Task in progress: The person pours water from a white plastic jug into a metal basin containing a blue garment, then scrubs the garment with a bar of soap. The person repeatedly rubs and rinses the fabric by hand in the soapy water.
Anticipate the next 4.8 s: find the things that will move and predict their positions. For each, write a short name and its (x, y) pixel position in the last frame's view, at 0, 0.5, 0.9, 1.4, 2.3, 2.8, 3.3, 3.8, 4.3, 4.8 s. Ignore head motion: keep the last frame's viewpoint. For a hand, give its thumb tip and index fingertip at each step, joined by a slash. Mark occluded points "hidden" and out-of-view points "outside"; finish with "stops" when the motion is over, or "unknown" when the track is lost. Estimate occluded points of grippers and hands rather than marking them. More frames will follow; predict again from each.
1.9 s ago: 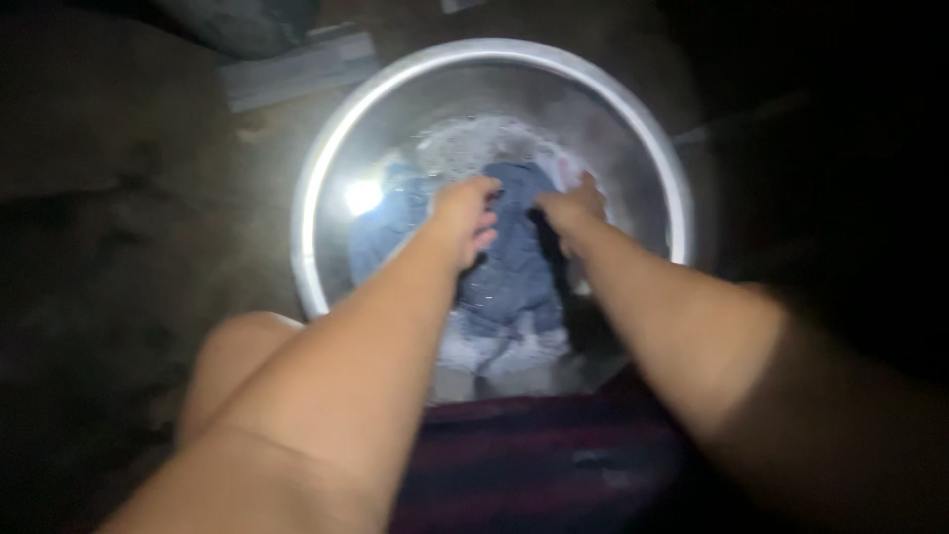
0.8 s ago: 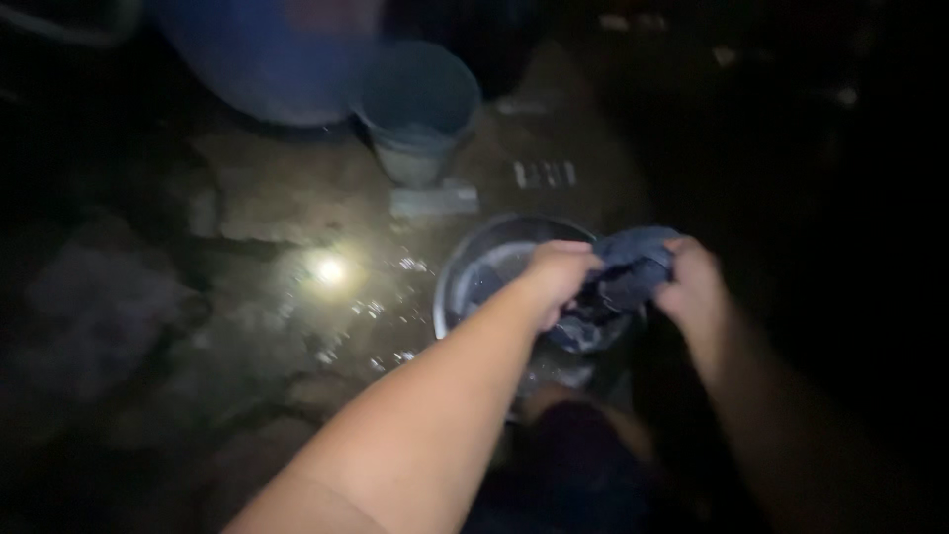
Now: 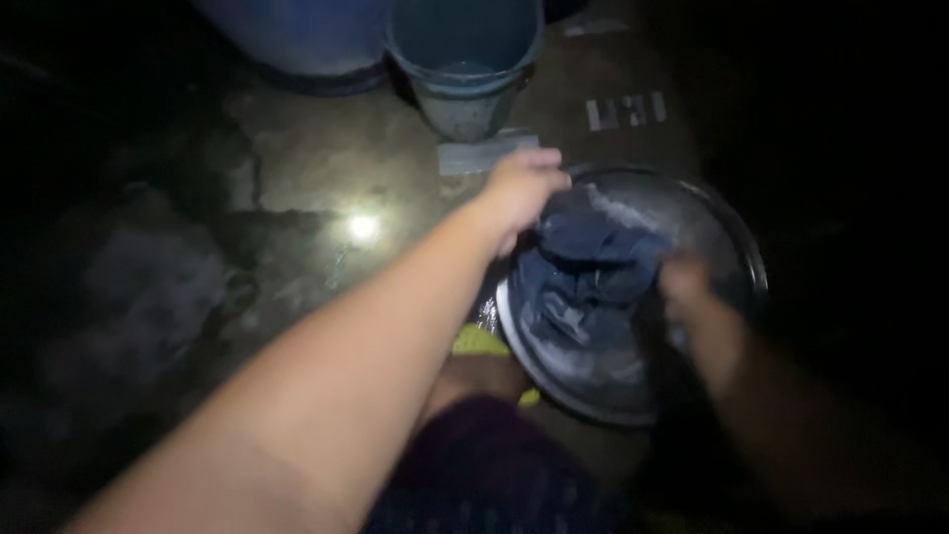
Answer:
blue denim garment: (593, 274) (614, 289) (581, 287) (545, 222) (422, 273) (477, 253) (480, 251) (444, 265) (425, 280) (390, 295)
large metal basin: (632, 294) (632, 294) (632, 294) (632, 294) (490, 299) (490, 289) stops
left hand: (570, 177)/(566, 154) (590, 312)/(593, 297) (567, 299)/(576, 292) (581, 282)/(567, 249) (348, 351)/(368, 311) (451, 276)/(365, 199) (442, 359)/(425, 325) (443, 289)/(420, 221) (385, 236)/(414, 255) (327, 192)/(350, 203)
right hand: (662, 259)/(665, 256) (616, 384)/(619, 355) (555, 390)/(566, 385) (599, 245)/(647, 165) (430, 320)/(465, 301) (549, 218)/(525, 246) (524, 351)/(524, 262) (431, 223)/(425, 161) (502, 190)/(489, 181) (454, 302)/(478, 284)

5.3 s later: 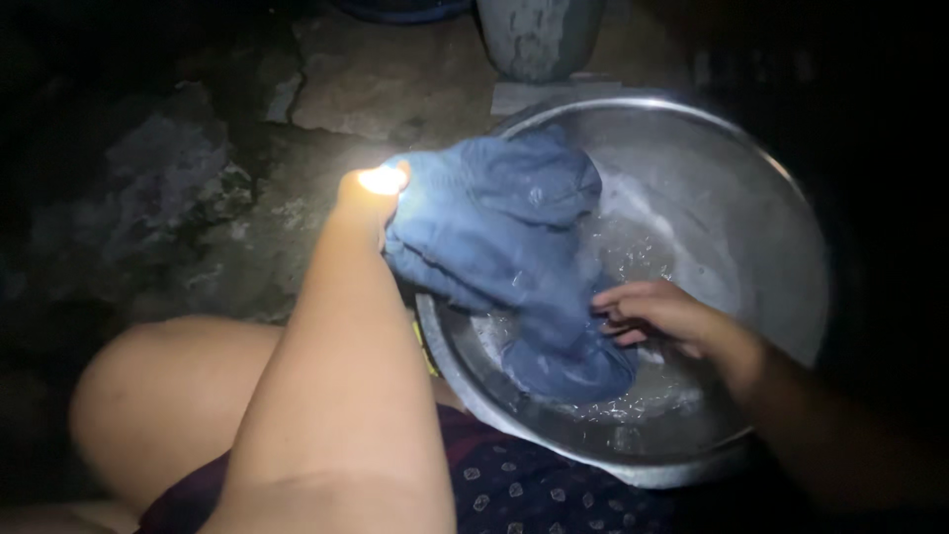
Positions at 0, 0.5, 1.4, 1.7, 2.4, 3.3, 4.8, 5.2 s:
blue denim garment: (516, 252) (512, 267) (508, 221) (502, 252) (499, 266) (500, 258) (528, 242) (557, 292)
white soap-sized scrub brush: (645, 338) (664, 310) (464, 247) (572, 251) (588, 285) (438, 214) (651, 202) (676, 171)
left hand: (406, 167)/(407, 179) (394, 198)/(384, 216) (392, 213)/(391, 226) (379, 189)/(378, 202) (358, 204)/(359, 221) (365, 208)/(376, 222) (342, 86)/(389, 111) (371, 171)/(383, 170)
right hand: (618, 309)/(600, 304) (648, 314)/(673, 296) (463, 270)/(488, 251) (561, 268)/(590, 262) (575, 293)/(599, 278) (454, 226)/(470, 222) (627, 240)/(625, 224) (662, 175)/(674, 186)

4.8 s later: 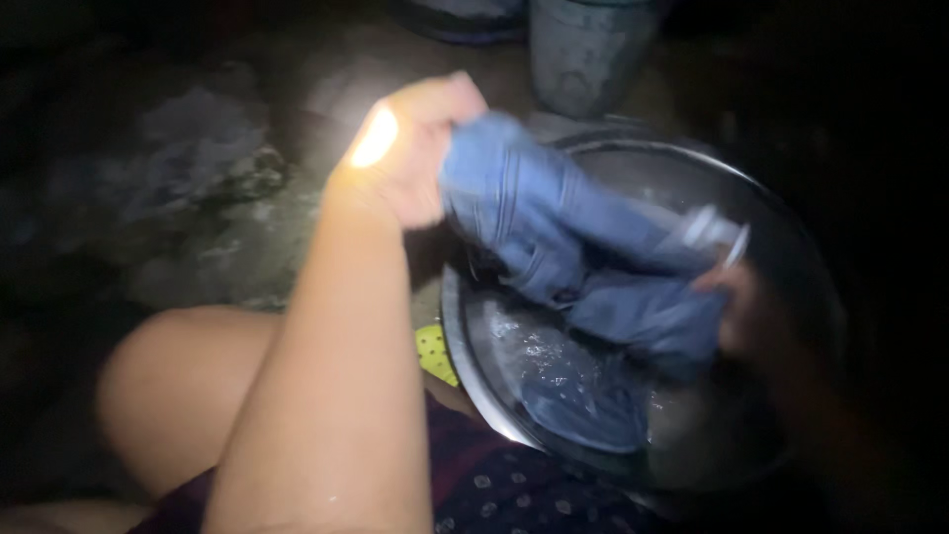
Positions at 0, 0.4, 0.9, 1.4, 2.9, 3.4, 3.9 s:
blue denim garment: (586, 260) (600, 312) (592, 304) (568, 291) (548, 249) (496, 251) (498, 249)
white soap-sized scrub brush: (715, 237) (726, 215) (709, 300) (676, 294) (471, 208) (532, 196) (589, 230)
left hand: (464, 87)/(496, 116) (444, 170)/(450, 173) (535, 250)/(520, 263) (515, 222)/(509, 217) (428, 210)/(413, 226) (420, 213)/(400, 235) (415, 215)/(392, 235)
right hand: (670, 274)/(666, 259) (704, 219)/(711, 232) (688, 309)/(710, 317) (631, 314)/(662, 302) (479, 222)/(509, 193) (515, 208)/(537, 178) (567, 245)/(592, 218)

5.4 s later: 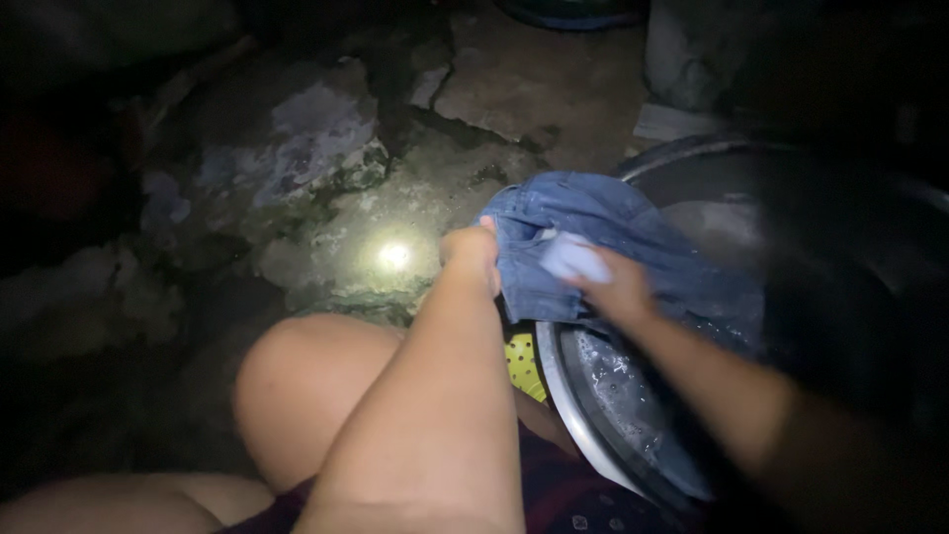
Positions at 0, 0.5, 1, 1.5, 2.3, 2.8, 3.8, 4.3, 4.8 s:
blue denim garment: (615, 245) (619, 244) (619, 255) (618, 270) (697, 265) (745, 241) (670, 287) (647, 275) (643, 276)
white soap-sized scrub brush: (572, 260) (539, 235) (580, 237) (756, 301) (810, 277) hidden hidden (668, 358) (730, 354)
left hand: (489, 222)/(480, 239) (484, 219)/(475, 236) (492, 218)/(483, 234) (524, 199)/(543, 210) (664, 305)/(623, 242) (649, 78)/(683, 87) (493, 203)/(475, 207) (493, 201)/(477, 198) (493, 214)/(467, 230)
right hand: (571, 282)/(579, 254) (553, 260)/(562, 231) (584, 258)/(594, 239) (717, 336)/(743, 300) (790, 239)/(762, 218) (852, 282)/(854, 253) (790, 281)/(827, 261) (663, 393)/(673, 334) (690, 397)/(682, 364)

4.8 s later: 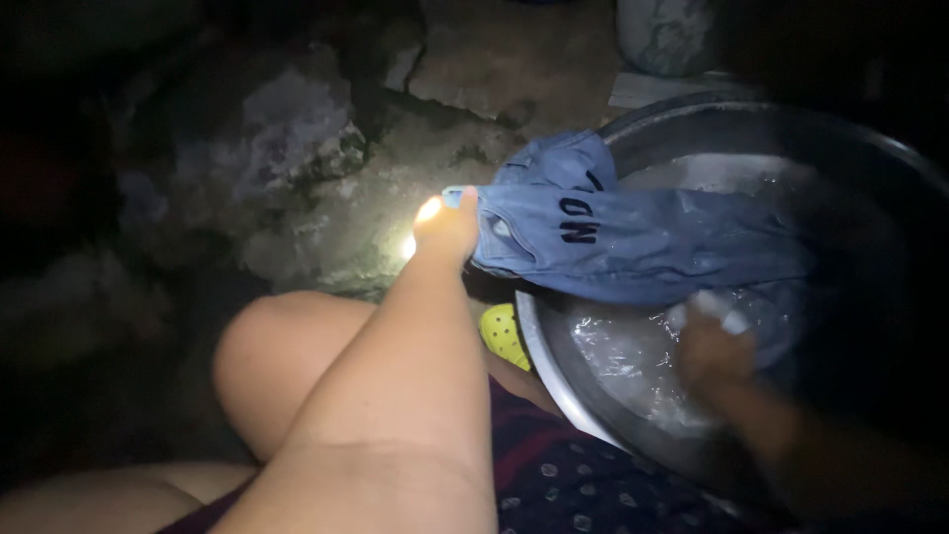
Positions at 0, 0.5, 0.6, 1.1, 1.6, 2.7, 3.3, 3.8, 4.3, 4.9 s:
blue denim garment: (623, 240) (649, 238) (627, 234) (624, 237) (597, 238) (616, 242) (601, 251) (654, 241) (528, 201) (597, 222)
white soap-sized scrub brush: (712, 313) (560, 178) (547, 222) (526, 214) (663, 237) (728, 293) (707, 278) (805, 233) (553, 111) (686, 211)
left hand: (472, 187)/(449, 205) (475, 175)/(456, 195) (481, 178)/(464, 198) (469, 191)/(455, 209) (466, 192)/(449, 213) (474, 185)/(459, 206) (477, 186)/(465, 208) (615, 131)/(606, 125) (625, 181)/(603, 179) (525, 172)/(504, 206)
right hand: (674, 358)/(667, 326) (552, 205)/(572, 164) (540, 237)/(559, 196) (515, 235)/(537, 202) (644, 234)/(667, 212) (713, 299)/(732, 278) (707, 285)/(722, 255) (785, 259)/(791, 266) (559, 165)/(541, 130) (656, 234)/(653, 244)

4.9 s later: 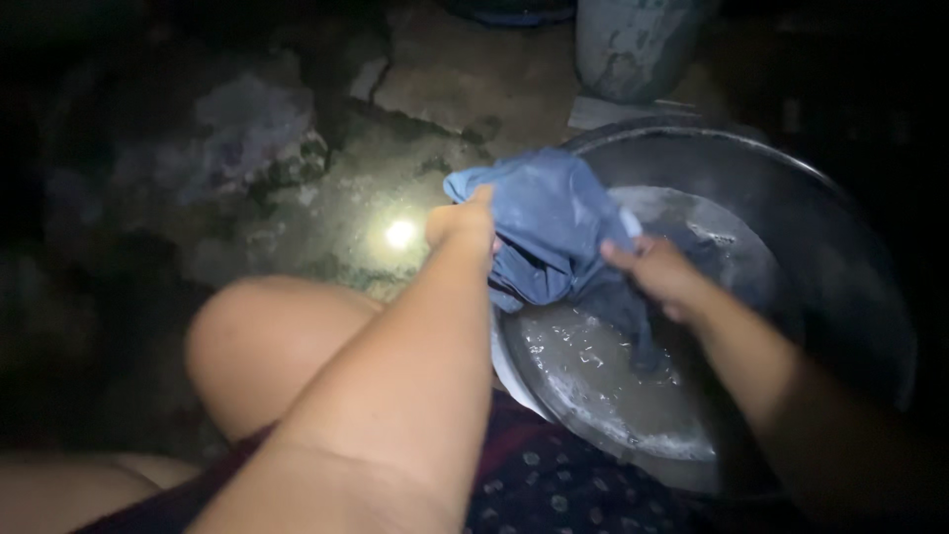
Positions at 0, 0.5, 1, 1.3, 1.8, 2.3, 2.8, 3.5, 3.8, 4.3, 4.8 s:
blue denim garment: (549, 237) (537, 222) (525, 232) (526, 225) (513, 227) (495, 229) (488, 230) (474, 238) (456, 253) (481, 238) (482, 259)
white soap-sized scrub brush: (629, 227) (678, 125) (582, 344) (563, 326) (675, 274) (582, 200) (530, 230) (559, 236) (461, 179) (579, 274) (566, 282)
left hand: (479, 188)/(459, 222) (389, 166)/(409, 175) (422, 191)/(428, 188) (418, 172)/(443, 171) (392, 177)/(416, 164) (404, 210)/(376, 237) (404, 218)/(388, 230) (388, 207)/(374, 222) (395, 212)/(387, 226) (403, 214)/(391, 225) (404, 217)/(397, 229)
right hand: (603, 249)/(600, 258) (624, 176)/(648, 148) (577, 278)/(562, 307) (565, 274)/(561, 292) (659, 277)/(688, 265) (570, 225)/(579, 183) (524, 254)/(540, 210) (538, 247)/(551, 201) (458, 201)/(475, 160) (574, 296)/(586, 264) (526, 266)/(539, 222)

